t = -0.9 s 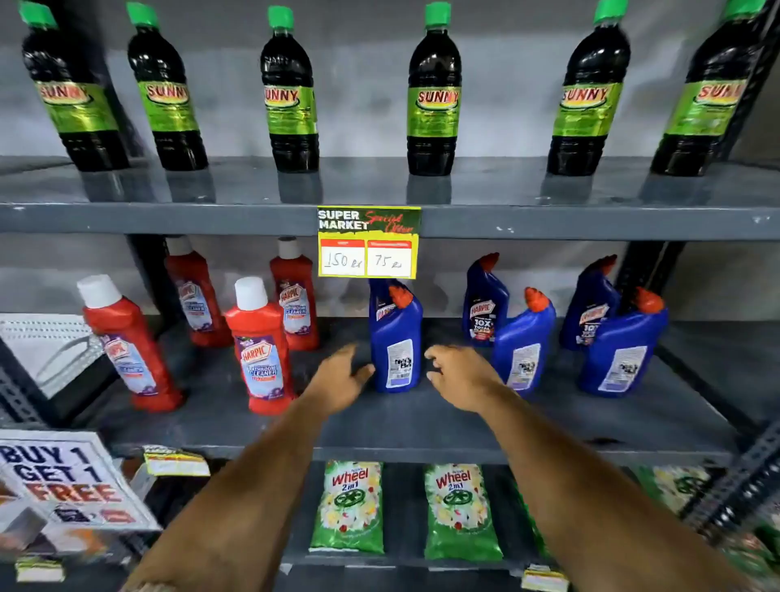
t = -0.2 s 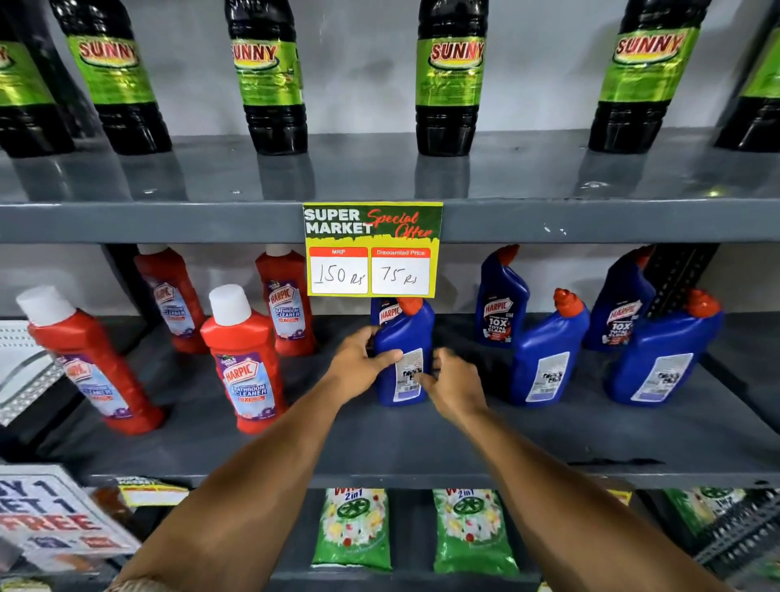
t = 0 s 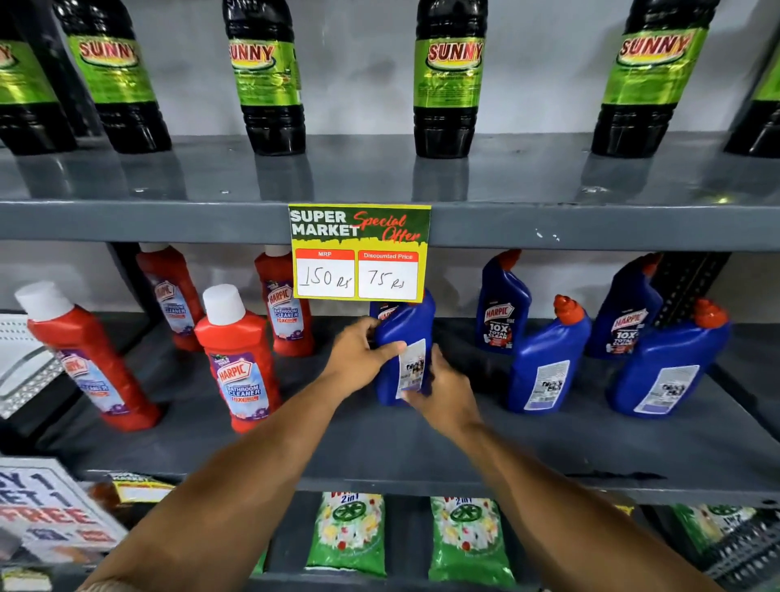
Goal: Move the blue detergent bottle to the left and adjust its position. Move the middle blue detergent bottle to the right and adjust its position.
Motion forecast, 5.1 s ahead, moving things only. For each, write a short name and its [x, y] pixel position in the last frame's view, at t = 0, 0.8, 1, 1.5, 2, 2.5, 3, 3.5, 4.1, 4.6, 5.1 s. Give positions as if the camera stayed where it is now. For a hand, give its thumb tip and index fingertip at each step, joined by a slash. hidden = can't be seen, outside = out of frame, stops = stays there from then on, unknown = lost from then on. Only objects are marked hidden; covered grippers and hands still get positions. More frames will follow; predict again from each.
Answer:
blue Harpic bottle with red cap: [547, 359] [547, 359] [547, 359] [547, 359] [547, 359] [549, 360] [550, 332] [561, 317] [525, 351] stops
left hand: [404, 345]/[390, 332] [419, 337]/[399, 308] [425, 335]/[393, 308] [416, 354]/[385, 330] [482, 368]/[465, 368] [556, 365]/[549, 335] [570, 329]/[557, 319] [574, 307]/[560, 299] [553, 348]/[515, 332] [644, 372]/[611, 351] [701, 366]/[673, 334]
right hand: [400, 396]/[425, 349] [400, 375]/[408, 326] [403, 374]/[412, 330] [406, 387]/[413, 355] [467, 402]/[470, 396] [553, 406]/[573, 389] [543, 380]/[576, 348] [535, 356]/[547, 333] [530, 389]/[532, 349] [590, 397]/[600, 398] [651, 399]/[690, 375]

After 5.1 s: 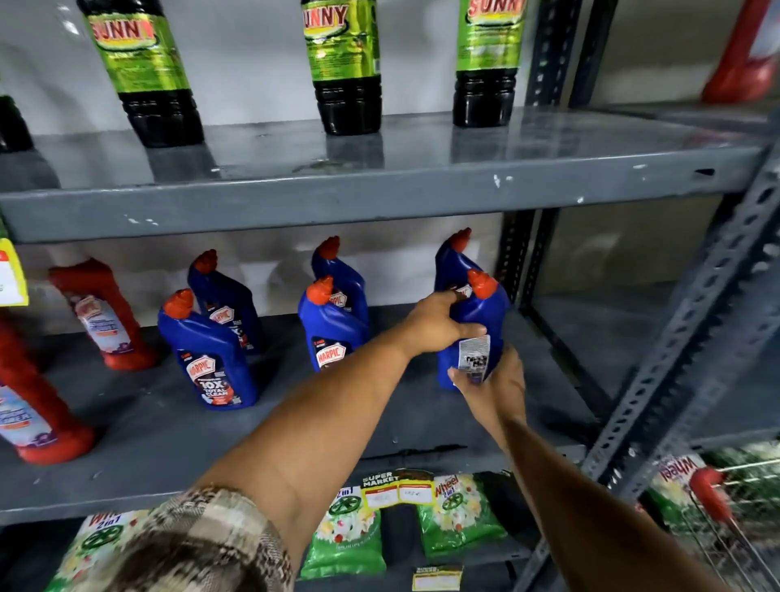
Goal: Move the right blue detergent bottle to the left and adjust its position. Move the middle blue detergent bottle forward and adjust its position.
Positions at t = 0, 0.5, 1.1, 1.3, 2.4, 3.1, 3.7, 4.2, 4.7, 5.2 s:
blue Harpic bottle with red cap: [210, 354] [210, 354] [210, 354] [210, 354] [210, 354] [210, 354] [210, 354] [210, 354] [212, 355] [192, 383]
blue Harpic bottle with red cap: [333, 332] [333, 332] [333, 332] [333, 332] [333, 332] [333, 332] [335, 365] [332, 372] stops
blue Harpic bottle with red cap: [475, 334] [477, 288] [468, 318] [466, 327] [479, 359] stops
left hand: [485, 335]/[474, 307] [491, 273]/[467, 277] [488, 308]/[453, 294] [488, 313]/[448, 305] [458, 386]/[448, 372] [303, 386]/[283, 366] [311, 389]/[310, 369] [263, 398]/[260, 388] [171, 374]/[189, 379] [154, 408]/[168, 410]
right hand: [456, 372]/[497, 344] [450, 331]/[489, 306] [474, 355]/[485, 309] [472, 358]/[482, 317] [505, 370]/[497, 362] [393, 408]/[387, 394] [360, 401]/[366, 373] [329, 428]/[330, 411] [228, 385]/[242, 348] [197, 419]/[218, 381]

